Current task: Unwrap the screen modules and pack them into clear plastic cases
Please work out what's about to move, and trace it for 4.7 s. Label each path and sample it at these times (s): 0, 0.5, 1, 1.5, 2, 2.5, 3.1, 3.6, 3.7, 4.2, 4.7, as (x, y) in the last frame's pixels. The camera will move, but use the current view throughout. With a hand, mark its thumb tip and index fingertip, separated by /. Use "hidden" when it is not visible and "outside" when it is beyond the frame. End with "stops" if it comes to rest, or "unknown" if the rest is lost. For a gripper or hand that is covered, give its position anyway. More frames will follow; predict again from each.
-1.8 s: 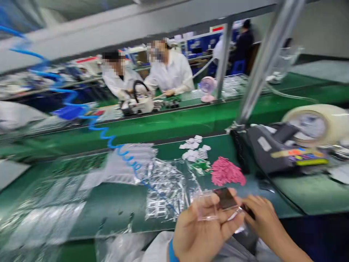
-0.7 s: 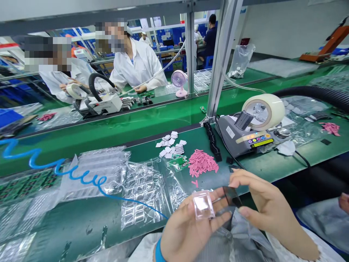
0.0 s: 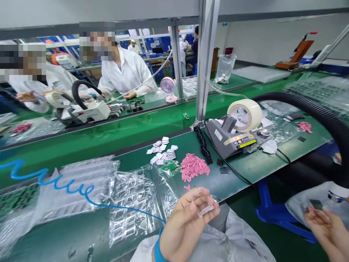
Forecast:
clear plastic case: (206, 210) (203, 207) (196, 213) (195, 208) (170, 196) (177, 207) (193, 210) (177, 211) (170, 210) (163, 204) (199, 207)
dark square screen module: (219, 211) (218, 221) (200, 217) (196, 208) (170, 196) (177, 207) (193, 210) (177, 212) (170, 211) (163, 204) (199, 208)
pink connector strip: (189, 187) (189, 187) (189, 187) (189, 187) (189, 187) (192, 185) (182, 194) (170, 204) (161, 204) (150, 200) (193, 199)
white backlight plate: hidden hidden hidden hidden hidden hidden hidden hidden (172, 149) (177, 153) (209, 200)
left hand: (196, 201)/(207, 192) (204, 219)/(199, 200) (200, 225)/(190, 216) (199, 218)/(189, 209) (165, 193)/(175, 187) (170, 204)/(185, 194) (190, 204)/(202, 210) (173, 205)/(185, 202) (165, 206)/(177, 200) (156, 203)/(166, 197) (192, 206)/(204, 201)

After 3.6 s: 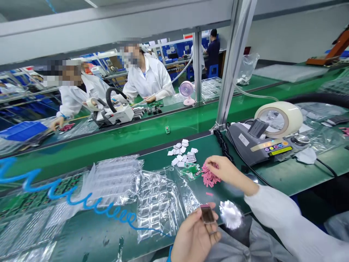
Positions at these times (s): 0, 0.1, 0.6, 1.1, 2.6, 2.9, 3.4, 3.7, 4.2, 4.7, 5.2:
clear plastic case: (207, 214) (200, 212) (194, 205) (237, 213) (229, 209) (236, 209) (242, 217) (247, 222) (248, 225) (249, 220) (250, 217)
dark square screen module: (207, 215) (200, 212) (194, 205) (237, 214) (229, 209) (236, 209) (243, 218) (246, 222) hidden hidden hidden
pink connector strip: (206, 206) (198, 204) (190, 198) (234, 203) (227, 198) (233, 198) (243, 207) hidden hidden hidden hidden
white backlight plate: hidden (194, 151) (199, 155) (246, 207) (240, 204) (250, 206) (270, 190) (259, 217) (251, 223) (251, 220) (253, 217)
left hand: (203, 207)/(214, 205) (195, 207)/(205, 202) (187, 203)/(196, 198) (229, 210)/(242, 207) (221, 204)/(233, 201) (228, 204)/(240, 200) (233, 206)/(254, 218) (238, 207)/(259, 228) (241, 213)/(258, 224) (243, 216)/(255, 222) (245, 211)/(256, 214)
right hand: (205, 165)/(205, 167) (198, 155)/(199, 153) (199, 154)/(200, 152) (236, 195)/(232, 197) (246, 197)/(233, 198) (257, 208)/(237, 204) (274, 193)/(257, 177) (263, 227)/(251, 215) (257, 240)/(247, 240) (253, 229)/(258, 242) (253, 229)/(258, 239)

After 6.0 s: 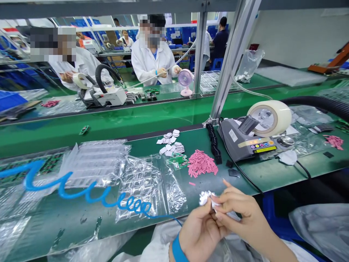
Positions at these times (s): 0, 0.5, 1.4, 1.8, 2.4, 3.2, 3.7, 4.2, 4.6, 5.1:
clear plastic case: (214, 206) (232, 215) (236, 200) (229, 207) (217, 203) (197, 206) (152, 193) (184, 191) hidden hidden
dark square screen module: hidden hidden (236, 200) (229, 207) (217, 203) (197, 204) (152, 193) hidden hidden hidden
pink connector strip: hidden (236, 205) (236, 190) (231, 197) (218, 193) (173, 188) (152, 185) hidden hidden hidden
white backlight plate: (216, 207) (232, 216) (235, 209) (228, 218) (216, 214) (196, 213) (152, 198) (184, 187) (201, 201) hidden
strip of clear tape: hidden hidden (267, 154) (264, 211) (236, 212) hidden hidden hidden hidden hidden
green circuit board: hidden hidden hidden hidden hidden (174, 160) (175, 157) (179, 199) (198, 218) (203, 230)
left hand: (213, 196)/(221, 200) (227, 202)/(241, 214) (231, 195)/(232, 198) (222, 199)/(230, 203) (209, 194)/(218, 201) (191, 204)/(186, 214) (149, 189)/(149, 192) (189, 199)/(176, 166) (202, 223)/(188, 174) (206, 231)/(191, 177)
right hand: (216, 211)/(217, 217) (241, 213)/(223, 202) (272, 150)/(268, 156) (270, 206)/(272, 216) (239, 202)/(245, 216) (189, 204)/(195, 201) (178, 160)/(180, 160) (204, 203)/(197, 207) (221, 221)/(210, 215) (226, 234)/(210, 224)

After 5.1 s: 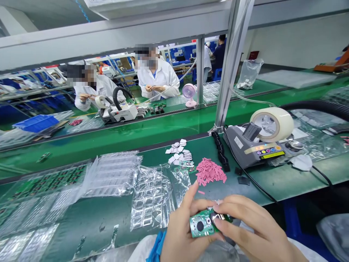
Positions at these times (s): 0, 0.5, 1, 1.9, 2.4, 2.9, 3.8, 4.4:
green circuit board: (208, 223) (204, 225) (201, 214) (169, 136) hidden hidden (115, 146) (115, 146)
clear bag of plastic cases: (159, 196) (159, 196) (159, 196) hidden hidden (165, 201) (157, 202) (156, 203)
left hand: (215, 234)/(198, 181) (213, 239)/(199, 190) (218, 233)/(195, 178) (171, 133)/(171, 135) (154, 127)/(152, 127) (165, 176)/(162, 168) (143, 192)/(146, 195) (145, 191)/(145, 194)
right hand: (230, 230)/(216, 224) (226, 240)/(213, 229) (221, 216)/(210, 222) unknown

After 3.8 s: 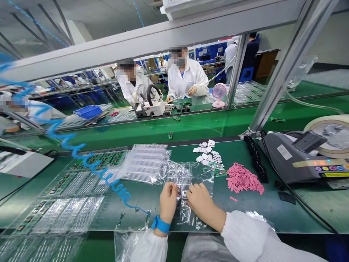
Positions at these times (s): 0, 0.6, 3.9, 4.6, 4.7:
clear bag of plastic cases: (188, 195) (187, 195) (205, 188) stops
left hand: (176, 182)/(177, 186) (176, 182)/(176, 185) outside outside outside
right hand: (185, 201)/(188, 198) (188, 195)/(191, 196) unknown

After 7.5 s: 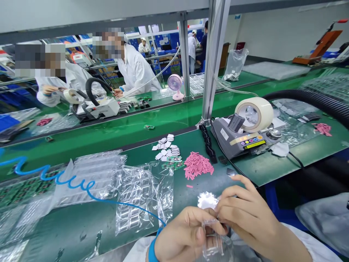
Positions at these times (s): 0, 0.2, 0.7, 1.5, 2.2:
clear plastic case: (213, 238) (214, 239) (216, 240) (174, 198) (188, 231)
dark square screen module: (220, 222) (220, 222) (219, 224) (189, 191) (215, 200)
left hand: (206, 234)/(223, 234) (206, 233)/(227, 236) (211, 233)/(229, 238) (167, 193)/(184, 194) (182, 248)/(198, 222)
right hand: (228, 211)/(223, 223) (229, 210)/(225, 224) (230, 211)/(225, 223) (212, 194)/(213, 204) (220, 205)/(210, 210)

